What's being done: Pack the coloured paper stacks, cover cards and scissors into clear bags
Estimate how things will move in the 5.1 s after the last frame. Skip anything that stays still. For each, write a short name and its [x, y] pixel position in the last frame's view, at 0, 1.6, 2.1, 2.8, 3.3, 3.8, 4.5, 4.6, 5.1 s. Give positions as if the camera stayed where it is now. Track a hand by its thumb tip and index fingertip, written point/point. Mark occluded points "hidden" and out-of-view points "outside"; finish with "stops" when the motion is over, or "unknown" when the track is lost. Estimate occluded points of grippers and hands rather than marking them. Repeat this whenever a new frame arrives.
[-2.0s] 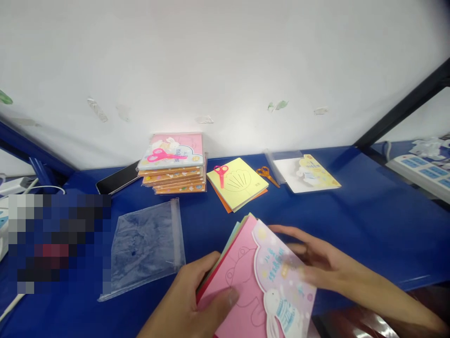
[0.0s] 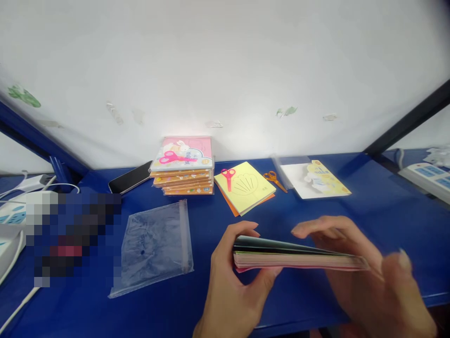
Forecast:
pink paper stack with rabbit cover card: [297, 257] hidden hidden [207, 242] [193, 247] [197, 260] [206, 260] [203, 268] [206, 272]
clear plastic bag: [155, 246] [150, 235] [249, 280] [269, 288] [271, 284] [276, 290] [275, 283] [274, 283] [278, 286]
right hand: [372, 245]/[309, 232] [181, 251]/[199, 252] [250, 214]/[245, 224] [245, 249]/[246, 246] [247, 255]/[248, 258] [243, 262]/[233, 246] [244, 253]/[239, 242] [243, 258]/[238, 244] [241, 266]/[238, 253]

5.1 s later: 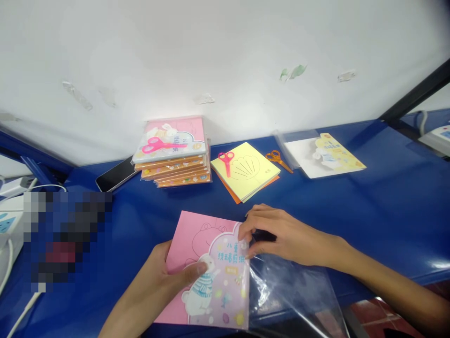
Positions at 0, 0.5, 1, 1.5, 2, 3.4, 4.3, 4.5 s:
pink paper stack with rabbit cover card: [207, 269] [205, 279] [213, 282] [230, 282] [222, 223] [230, 270] [232, 263] [232, 263]
clear plastic bag: [291, 291] [289, 291] [297, 294] [313, 297] [267, 295] [230, 268] [232, 261] [232, 262]
orange scissors: [277, 160] [277, 160] [277, 160] [277, 160] [277, 160] [280, 160] [224, 192] [222, 199]
left hand: [212, 255]/[204, 253] [205, 249]/[198, 260] [211, 257]/[205, 262] [228, 258]/[218, 257] outside/[180, 216] [194, 236]/[192, 213] [210, 244]/[215, 221] [210, 245]/[217, 220]
right hand: [245, 259]/[241, 245] [247, 245]/[253, 227] [245, 237]/[249, 232] [273, 257]/[280, 259] [286, 228]/[274, 222] [269, 156]/[273, 152] [228, 181]/[224, 182] [224, 191]/[220, 190]

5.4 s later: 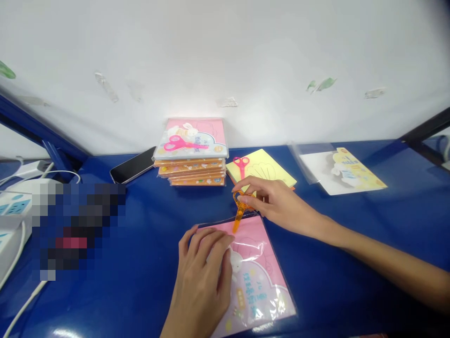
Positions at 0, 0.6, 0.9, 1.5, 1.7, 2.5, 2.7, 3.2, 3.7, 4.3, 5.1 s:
pink paper stack with rabbit cover card: [243, 277] [241, 277] [242, 276] [241, 279] [242, 280] [243, 285] [242, 286] [238, 287] [236, 275] [244, 279] [243, 270]
clear plastic bag: [243, 275] [241, 275] [242, 274] [241, 277] [242, 278] [243, 283] [242, 284] [238, 285] [236, 272] [244, 279] [243, 270]
orange scissors: [240, 210] [239, 218] [240, 211] [237, 249] [237, 257] [237, 257] [237, 257] [237, 257] [243, 282] [250, 296] [253, 295]
left hand: [222, 250]/[235, 241] [221, 253]/[230, 231] [222, 252]/[225, 225] [221, 251]/[228, 230] [220, 251]/[227, 231] [216, 256]/[223, 237] [215, 258]/[223, 237] [199, 241]/[199, 224] [187, 238]/[193, 235] [196, 239]/[205, 229] [224, 259]/[236, 244]
right hand: [240, 198]/[233, 194] [238, 206]/[232, 203] [241, 198]/[236, 195] [236, 222]/[228, 228] [241, 214]/[235, 213] [263, 216]/[251, 220] [265, 217]/[249, 221] [260, 216]/[259, 225] unknown

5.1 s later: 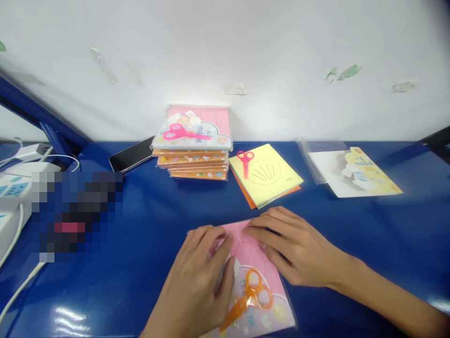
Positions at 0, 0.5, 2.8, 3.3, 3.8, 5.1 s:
pink paper stack with rabbit cover card: [241, 278] [240, 284] outside stops
clear plastic bag: [241, 278] [240, 284] outside stops
orange scissors: [249, 296] [250, 299] outside stops
white and yellow cover card: [354, 173] [354, 173] [348, 166] [406, 182] [402, 213] [402, 218]
pink scissors: [245, 161] [245, 161] [245, 161] [246, 157] [244, 167] [200, 200]
yellow-topped paper stack: [266, 175] [266, 175] [266, 175] [266, 175] [266, 175] [267, 186]
right hand: [267, 240]/[246, 233] [266, 242]/[245, 235] [366, 180]/[377, 164] outside outside outside

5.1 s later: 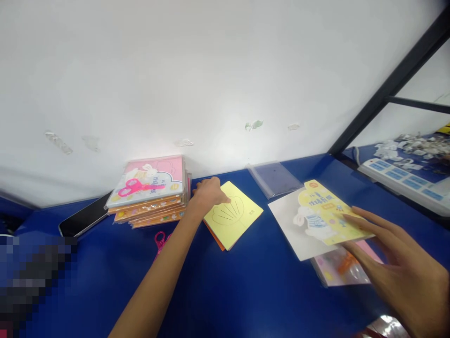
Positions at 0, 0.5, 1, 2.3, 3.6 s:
white and yellow cover card: [318, 220] [315, 221] [313, 223] [279, 247] [266, 262]
yellow-topped paper stack: [231, 215] [231, 214] [225, 227] [253, 244] [251, 264]
left hand: [224, 196]/[218, 189] [228, 195]/[222, 189] [232, 204]/[223, 192] [241, 259]/[256, 250] [235, 270]/[229, 265]

